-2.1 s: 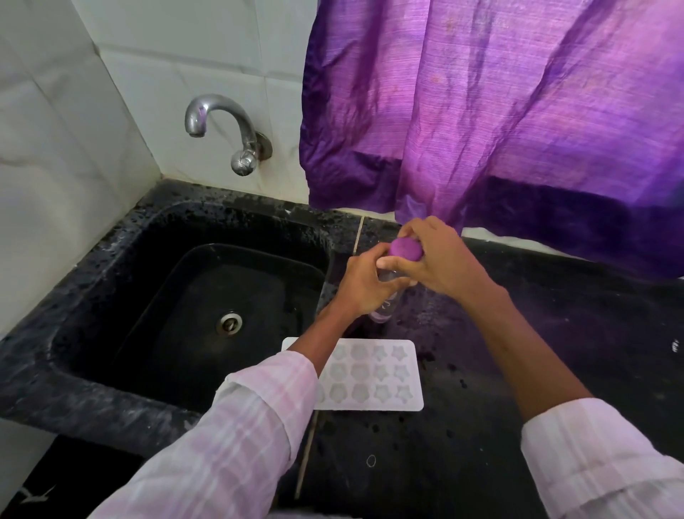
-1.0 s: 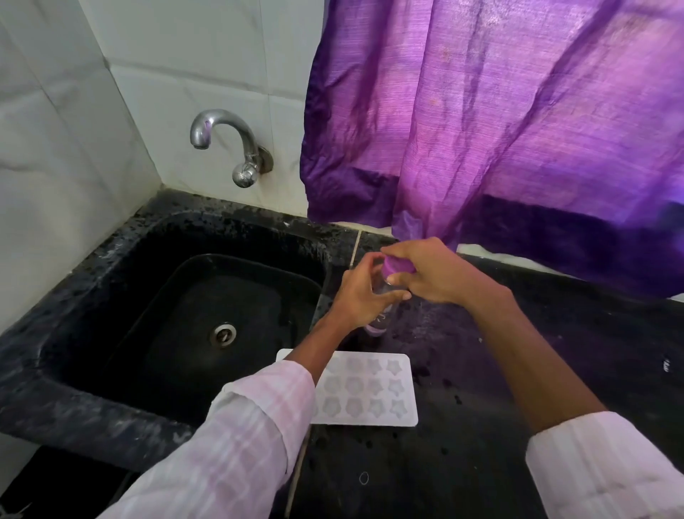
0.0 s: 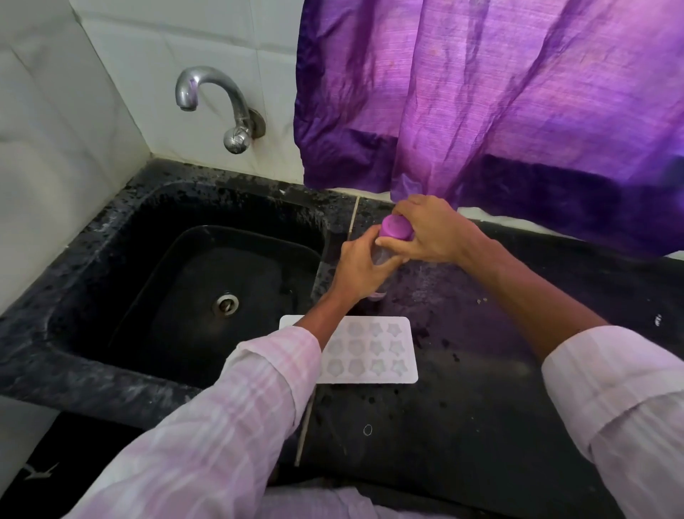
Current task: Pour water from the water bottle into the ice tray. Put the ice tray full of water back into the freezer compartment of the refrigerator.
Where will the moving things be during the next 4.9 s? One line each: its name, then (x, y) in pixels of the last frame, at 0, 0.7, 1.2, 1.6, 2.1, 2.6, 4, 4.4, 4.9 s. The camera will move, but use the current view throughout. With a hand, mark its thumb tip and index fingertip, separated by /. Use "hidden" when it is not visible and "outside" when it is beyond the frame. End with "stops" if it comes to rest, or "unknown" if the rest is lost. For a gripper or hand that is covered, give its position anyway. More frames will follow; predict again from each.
left hand: (406, 257)/(390, 233) (279, 304)/(277, 295) (272, 337)/(270, 330) (277, 340)/(280, 336) (284, 341)/(276, 321) (300, 361)/(287, 322) (251, 397)/(215, 369) (205, 515)/(166, 494) outside
right hand: (377, 241)/(396, 222) (421, 309)/(418, 317) (412, 346)/(414, 339) (413, 341)/(407, 337) (385, 345)/(393, 326) (321, 360)/(358, 323) (273, 386)/(291, 329) (191, 483)/(190, 415) outside

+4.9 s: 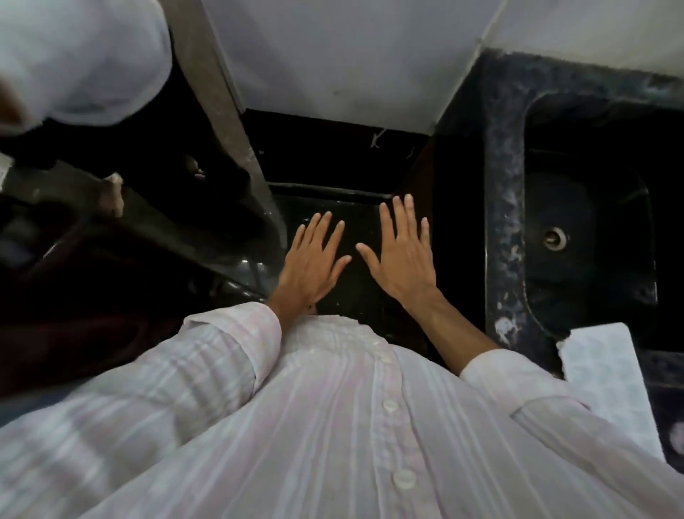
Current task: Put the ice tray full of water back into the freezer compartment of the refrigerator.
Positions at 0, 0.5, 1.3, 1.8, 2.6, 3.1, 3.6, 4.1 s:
left hand: (346, 255)/(337, 222) (274, 258)/(268, 228) (153, 310)/(85, 309) (10, 311)/outside (543, 267)/(558, 250) (605, 305)/(598, 308) (606, 323)/(597, 324) (588, 310)/(586, 308)
right hand: (361, 242)/(389, 205) (275, 260)/(258, 210) (129, 189)/(63, 108) (114, 286)/(88, 234) (527, 286)/(576, 279) (662, 510)/(641, 501) (646, 500)/(632, 491) (653, 494)/(639, 477)

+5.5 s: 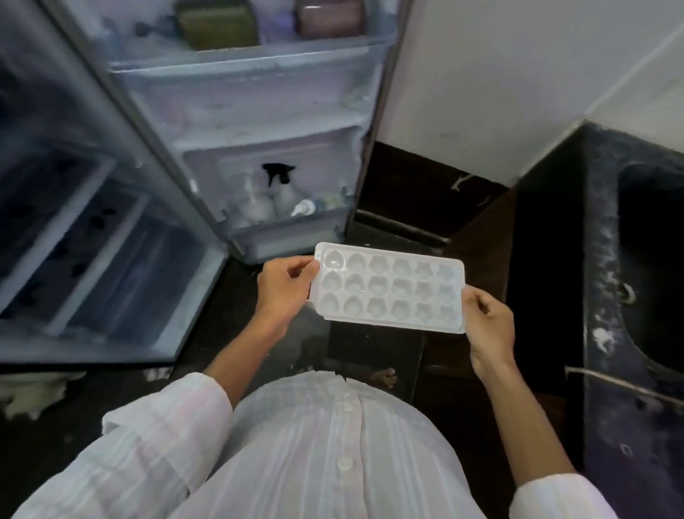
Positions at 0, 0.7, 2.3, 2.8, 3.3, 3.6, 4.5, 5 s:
white ice tray: (389, 288) (162, 256) hidden hidden outside outside stops
left hand: (314, 263)/(319, 258) (61, 293)/(60, 286) unknown
right hand: (463, 289)/(455, 284) (231, 202)/(224, 209) unknown

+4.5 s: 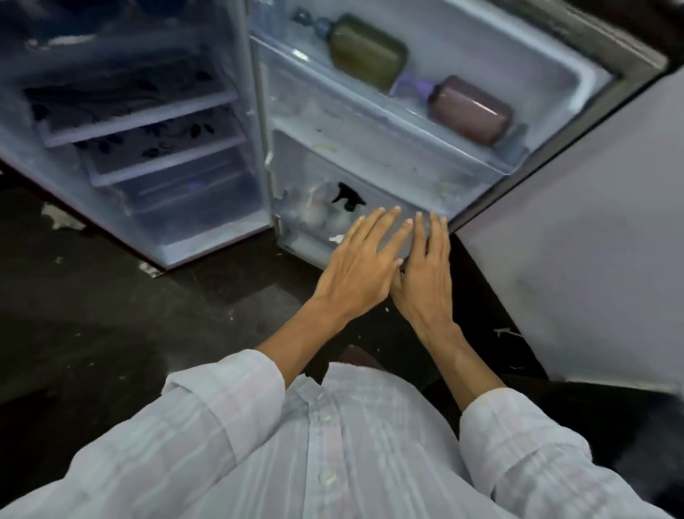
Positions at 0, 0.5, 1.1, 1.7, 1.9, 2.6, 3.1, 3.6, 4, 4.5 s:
maroon refrigerator door: (411, 128) (411, 128) (376, 119) (349, 130) (338, 123) (255, 123) (220, 97) (188, 77) (193, 70) (210, 67)
left hand: (395, 258)/(401, 219) (500, 244)/(510, 204) (504, 253)/(509, 213) (474, 308)/(480, 269) (432, 324)/(432, 288) (314, 364)/(304, 335) (139, 325)/(113, 295) outside outside outside
right hand: (396, 253)/(423, 218) (513, 207)/(562, 180) (491, 212)/(550, 165) (506, 249)/(523, 218) (491, 267)/(498, 228) (331, 296)/(354, 254) (142, 298)/(137, 281) outside outside outside

